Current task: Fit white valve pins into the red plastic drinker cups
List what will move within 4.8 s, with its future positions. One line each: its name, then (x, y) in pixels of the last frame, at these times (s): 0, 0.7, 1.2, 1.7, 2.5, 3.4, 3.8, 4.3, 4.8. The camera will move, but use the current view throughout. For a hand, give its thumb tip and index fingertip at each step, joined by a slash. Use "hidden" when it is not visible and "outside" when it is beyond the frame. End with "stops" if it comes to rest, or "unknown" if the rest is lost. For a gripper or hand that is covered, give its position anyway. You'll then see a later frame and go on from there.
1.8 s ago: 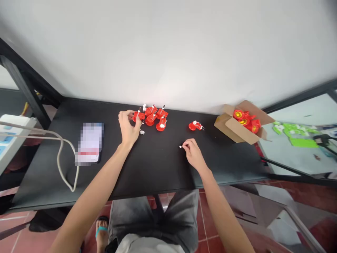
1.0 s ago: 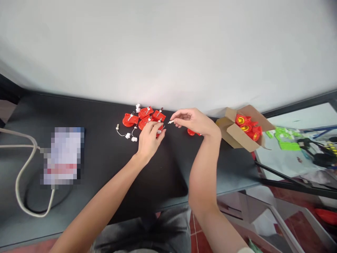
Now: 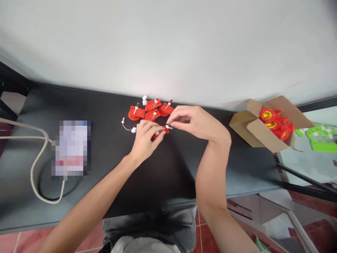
white valve pin: (168, 126) (160, 129) (161, 129) (168, 129) stops
right hand: (172, 125)/(168, 128) (160, 130)/(160, 133) (162, 129)/(163, 133) (171, 128)/(171, 132) (169, 130)/(167, 135) (169, 131)/(169, 134) (172, 130)/(171, 133) (171, 130)/(170, 134) (169, 131)/(168, 134)

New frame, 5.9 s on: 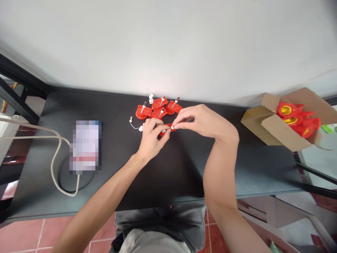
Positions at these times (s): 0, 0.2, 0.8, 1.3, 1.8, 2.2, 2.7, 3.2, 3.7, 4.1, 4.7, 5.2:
left hand: (169, 130)/(170, 130) (170, 130)/(170, 130) (169, 131)/(170, 127) (169, 133)/(171, 125) (170, 132)/(170, 133) (171, 136)/(172, 127) (171, 134)/(172, 128) (171, 134)/(169, 123) (169, 132)/(168, 127) stops

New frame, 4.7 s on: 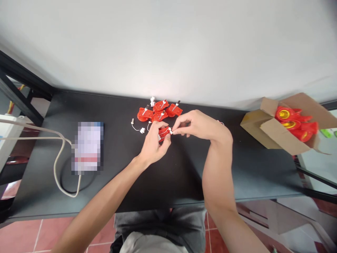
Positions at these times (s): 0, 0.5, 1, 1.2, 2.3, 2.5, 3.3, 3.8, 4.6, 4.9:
red plastic drinker cup: (163, 133) (163, 134) (163, 134) (163, 134) (165, 137) (165, 137) (162, 134) (163, 134) (169, 137) (169, 137)
white valve pin: (171, 132) (171, 132) (171, 132) (171, 132) (169, 131) (169, 130) (174, 139) (174, 134) (178, 128) (175, 130)
left hand: (169, 134)/(168, 128) (169, 134)/(168, 129) (170, 134)/(168, 130) (170, 134)/(168, 129) (171, 136)/(171, 132) (170, 135)/(171, 130) (166, 131)/(165, 125) (167, 137)/(166, 126) (170, 141)/(177, 133) (173, 142)/(177, 131)
right hand: (175, 133)/(175, 137) (174, 134)/(175, 137) (174, 134)/(175, 135) (174, 134)/(178, 131) (173, 131)/(169, 131) (173, 128)/(169, 130) (178, 141)/(175, 139) (177, 136)/(177, 135) (183, 131)/(181, 128) (177, 133)/(178, 131)

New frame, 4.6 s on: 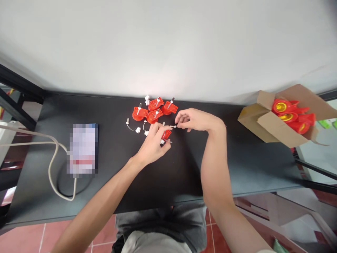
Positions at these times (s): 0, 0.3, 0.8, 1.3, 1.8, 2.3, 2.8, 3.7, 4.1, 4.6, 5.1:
red plastic drinker cup: (165, 136) (166, 136) (163, 136) (162, 136) (161, 136) (160, 136) (161, 135) (163, 133) (164, 131) (162, 132) (159, 131)
white valve pin: (174, 126) (172, 128) (176, 122) (173, 124) (169, 131) (168, 131) (168, 131) (170, 128) (168, 128) (167, 129) (164, 127)
left hand: (167, 140)/(173, 131) (169, 140)/(173, 129) (169, 138)/(168, 134) (167, 135)/(167, 135) (167, 134)/(167, 135) (167, 134)/(167, 134) (168, 134)/(167, 132) (167, 136)/(167, 123) (165, 137)/(170, 124) (165, 138)/(170, 124) (165, 133)/(164, 122)
right hand: (179, 129)/(177, 126) (174, 131)/(175, 129) (179, 125)/(175, 125) (174, 125)/(175, 127) (170, 131)/(170, 133) (171, 130)/(169, 133) (170, 130)/(168, 133) (172, 127)/(170, 129) (169, 129)/(169, 131) stops

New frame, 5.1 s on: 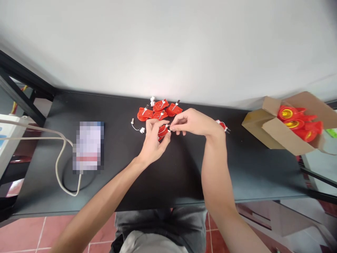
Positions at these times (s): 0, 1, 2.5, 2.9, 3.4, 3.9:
left hand: (168, 134)/(168, 123) (165, 134)/(168, 124) (167, 135)/(168, 127) (170, 135)/(169, 128) (171, 136)/(172, 133) (170, 136)/(170, 130)

